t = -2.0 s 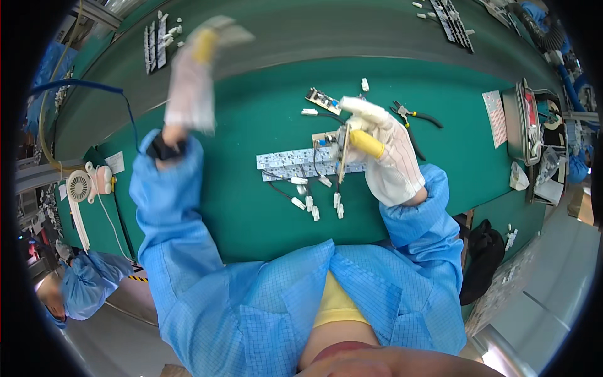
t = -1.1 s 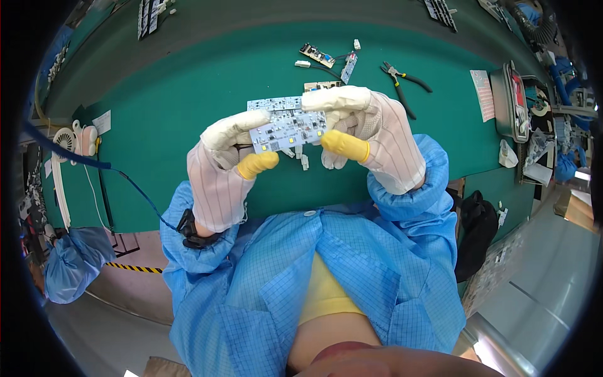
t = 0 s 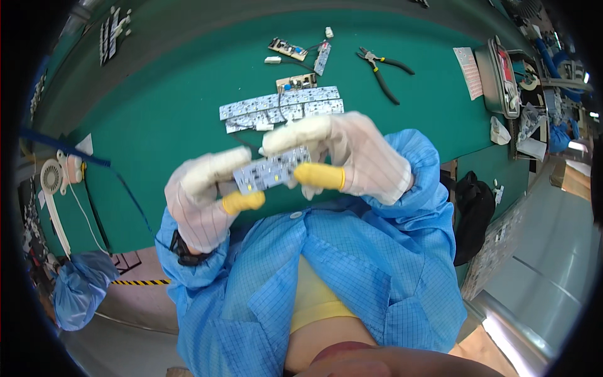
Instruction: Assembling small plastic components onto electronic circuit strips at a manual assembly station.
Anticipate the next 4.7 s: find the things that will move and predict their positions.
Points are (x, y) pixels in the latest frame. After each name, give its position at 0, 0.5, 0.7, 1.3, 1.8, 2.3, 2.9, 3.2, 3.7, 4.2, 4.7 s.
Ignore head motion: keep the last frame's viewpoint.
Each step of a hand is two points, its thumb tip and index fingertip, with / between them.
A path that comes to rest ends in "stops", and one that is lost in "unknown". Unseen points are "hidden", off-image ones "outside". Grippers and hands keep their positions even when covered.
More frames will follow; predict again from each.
small rectangular LED circuit board: (272, 171) (299, 143) outside hidden hidden hidden hidden hidden hidden hidden hidden
small LED circuit board with wire: (287, 49) (287, 49) (287, 49) (287, 49) (283, 34) (271, 137) (276, 143) (276, 143) (255, 139) (248, 139) (259, 136)
left hand: (263, 200)/(238, 154) (284, 183)/(261, 126) (247, 152)/(228, 109) (259, 142)/(247, 114) (261, 139)/(249, 116) (275, 172)/(250, 116) (270, 164)/(255, 129) (272, 168)/(254, 132) (258, 160)/(236, 126) (245, 156)/(229, 123) (255, 151)/(237, 120)
right hand: (292, 185)/(272, 144) (324, 142)/(300, 126) (424, 4)/outside (337, 11)/outside (291, 42)/(279, 8) (286, 158)/(259, 101) (304, 120)/(287, 83) (298, 122)/(281, 86) (308, 102)/(317, 53) (510, 105)/(523, 109) (516, 112)/(527, 116)

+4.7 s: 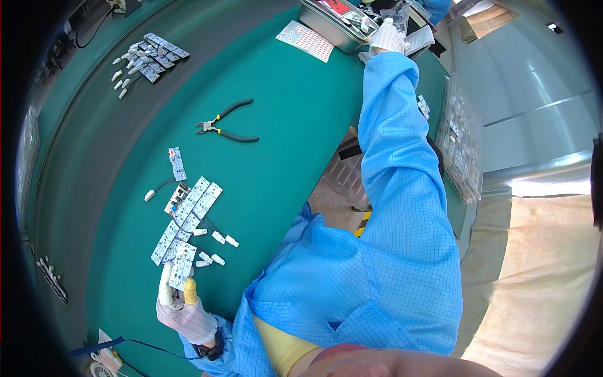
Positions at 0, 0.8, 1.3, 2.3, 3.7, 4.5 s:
small LED circuit board with wire: (182, 266) (165, 292) (169, 296) (171, 297) (177, 283) (131, 310)
small LED circuit board with wire: (177, 164) (177, 164) (177, 164) (177, 164) (177, 164) (197, 280)
left hand: (187, 280)/(163, 266) (185, 303)/(151, 285) (189, 302)/(153, 290) (188, 302)/(149, 292) (173, 299)/(167, 290) (198, 293)/(150, 272)
right hand: (373, 31)/(386, 24) (177, 290)/(159, 265) (185, 295)/(160, 265) (183, 287)/(158, 271) (179, 276)/(171, 267) (192, 272)/(131, 234)

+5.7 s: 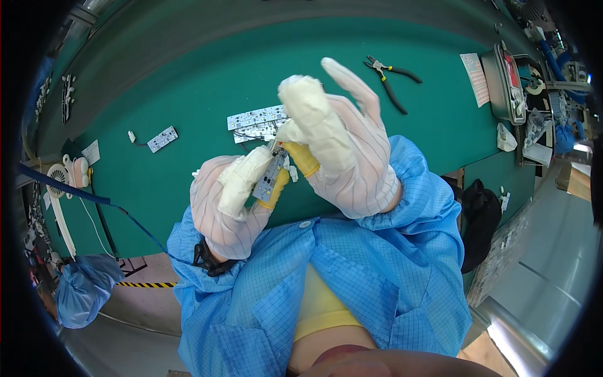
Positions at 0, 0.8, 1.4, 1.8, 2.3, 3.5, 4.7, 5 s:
batch of long white LED strips with connectors: outside outside outside outside outside (261, 53) (270, 55) (270, 55)
small LED circuit board with wire: (270, 174) (217, 162) (220, 141) (214, 136) (226, 152) (229, 135) (278, 160) (276, 162)
left hand: (275, 176)/(259, 156) (223, 166)/(197, 143) (218, 142)/(199, 122) (225, 137)/(206, 118) (248, 158)/(215, 142) (242, 144)/(214, 123) (275, 191)/(253, 143) (274, 187)/(249, 144)
right hand: (293, 143)/(286, 107) (430, 44)/(459, 17) (510, 114)/(527, 115) (540, 103)/(547, 102) (251, 18)/outside (313, 58)/(285, 16) (313, 179)/(293, 123) (310, 174)/(296, 120)

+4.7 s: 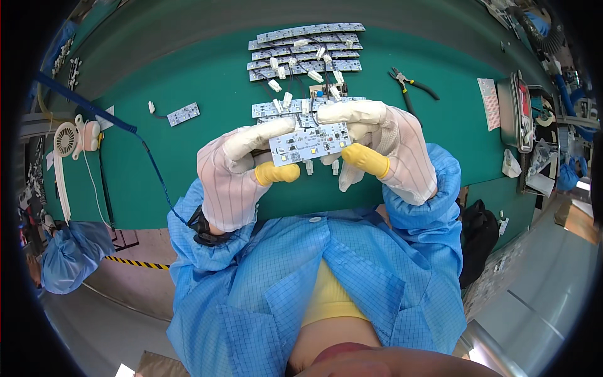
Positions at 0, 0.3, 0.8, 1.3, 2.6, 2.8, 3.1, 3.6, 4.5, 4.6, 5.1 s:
small LED circuit board with wire: (310, 143) (308, 145) (297, 142) (300, 145) (295, 142) (286, 137) (180, 91) (177, 104) stops
small LED circuit board with wire: (328, 91) (328, 91) (328, 91) (328, 91) (328, 91) (328, 91) (328, 91) (341, 83) (351, 105) (353, 105) (359, 123)
left hand: (301, 171)/(288, 125) (302, 168)/(286, 124) (291, 164)/(272, 114) (295, 165)/(275, 120) (249, 148)/(259, 152) (266, 143)/(265, 135) (166, 115)/(169, 89) (143, 131)/(142, 92) (237, 124)/(242, 102) (240, 125)/(247, 103) (270, 134)/(265, 102)
right hand: (341, 164)/(326, 113) (337, 160)/(328, 111) (331, 167)/(314, 112) (341, 159)/(319, 109) (340, 115)/(319, 148) (339, 124)/(306, 124) (379, 77)/(370, 44) (354, 83)/(356, 43) (357, 104)/(362, 63) (357, 116)/(360, 69) (379, 99)/(355, 90)

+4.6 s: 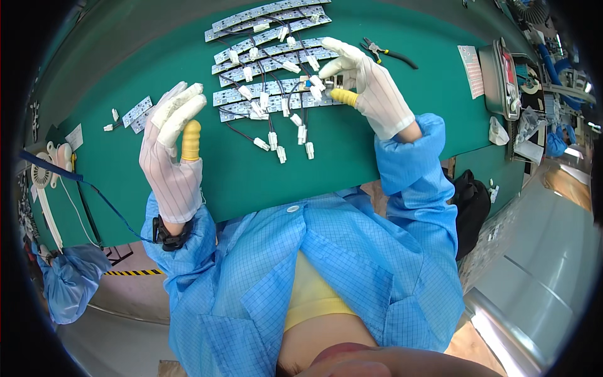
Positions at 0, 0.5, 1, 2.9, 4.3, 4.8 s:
small LED circuit board with wire: (320, 83) (325, 103) (266, 139) (222, 123) (272, 140) (277, 135)
left hand: (199, 122)/(201, 99) (229, 129)/(217, 95) (269, 160)/(247, 125) (220, 130)/(212, 110) (267, 171)/(240, 118) (265, 170)/(238, 124)
right hand: (327, 93)/(326, 43) (349, 73)/(321, 66) (303, 128)/(282, 80) (507, 84)/(510, 81) (282, 144)/(261, 103) (291, 160)/(274, 104)

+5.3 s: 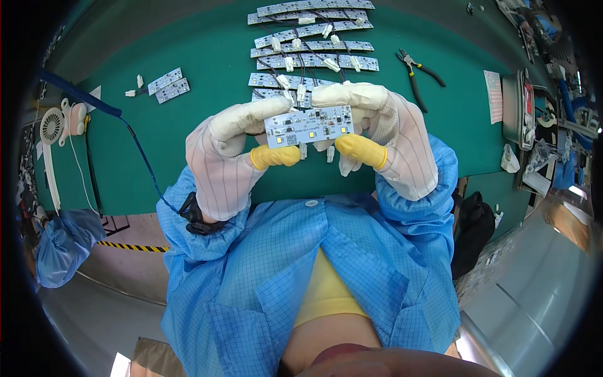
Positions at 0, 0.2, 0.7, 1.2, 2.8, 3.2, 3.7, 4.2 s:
batch of long white LED strips with connectors: (314, 36) (314, 36) (314, 36) (314, 36) (314, 36) (327, 27) (321, 89) (327, 86)
small LED circuit board with wire: (172, 90) (172, 90) (172, 90) (172, 90) (146, 14) outside stops
small LED circuit board with wire: (309, 126) (303, 126) (302, 130) (302, 126) (143, 11) hidden hidden hidden
small rectangular LED circuit board: hidden hidden hidden hidden outside outside outside (355, 39)
left hand: (298, 155)/(275, 101) (294, 151)/(271, 97) (290, 160)/(263, 105) (293, 154)/(269, 103) (157, 30)/(157, 3) (311, 47)/(335, 11) (315, 146)/(338, 92) (315, 97)/(307, 32)
right hand: (333, 149)/(315, 99) (330, 154)/(314, 98) (336, 155)/(320, 95) (344, 149)/(319, 92) (368, 75)/(329, 55) (389, 8)/outside outside (365, 52)/(341, 44)

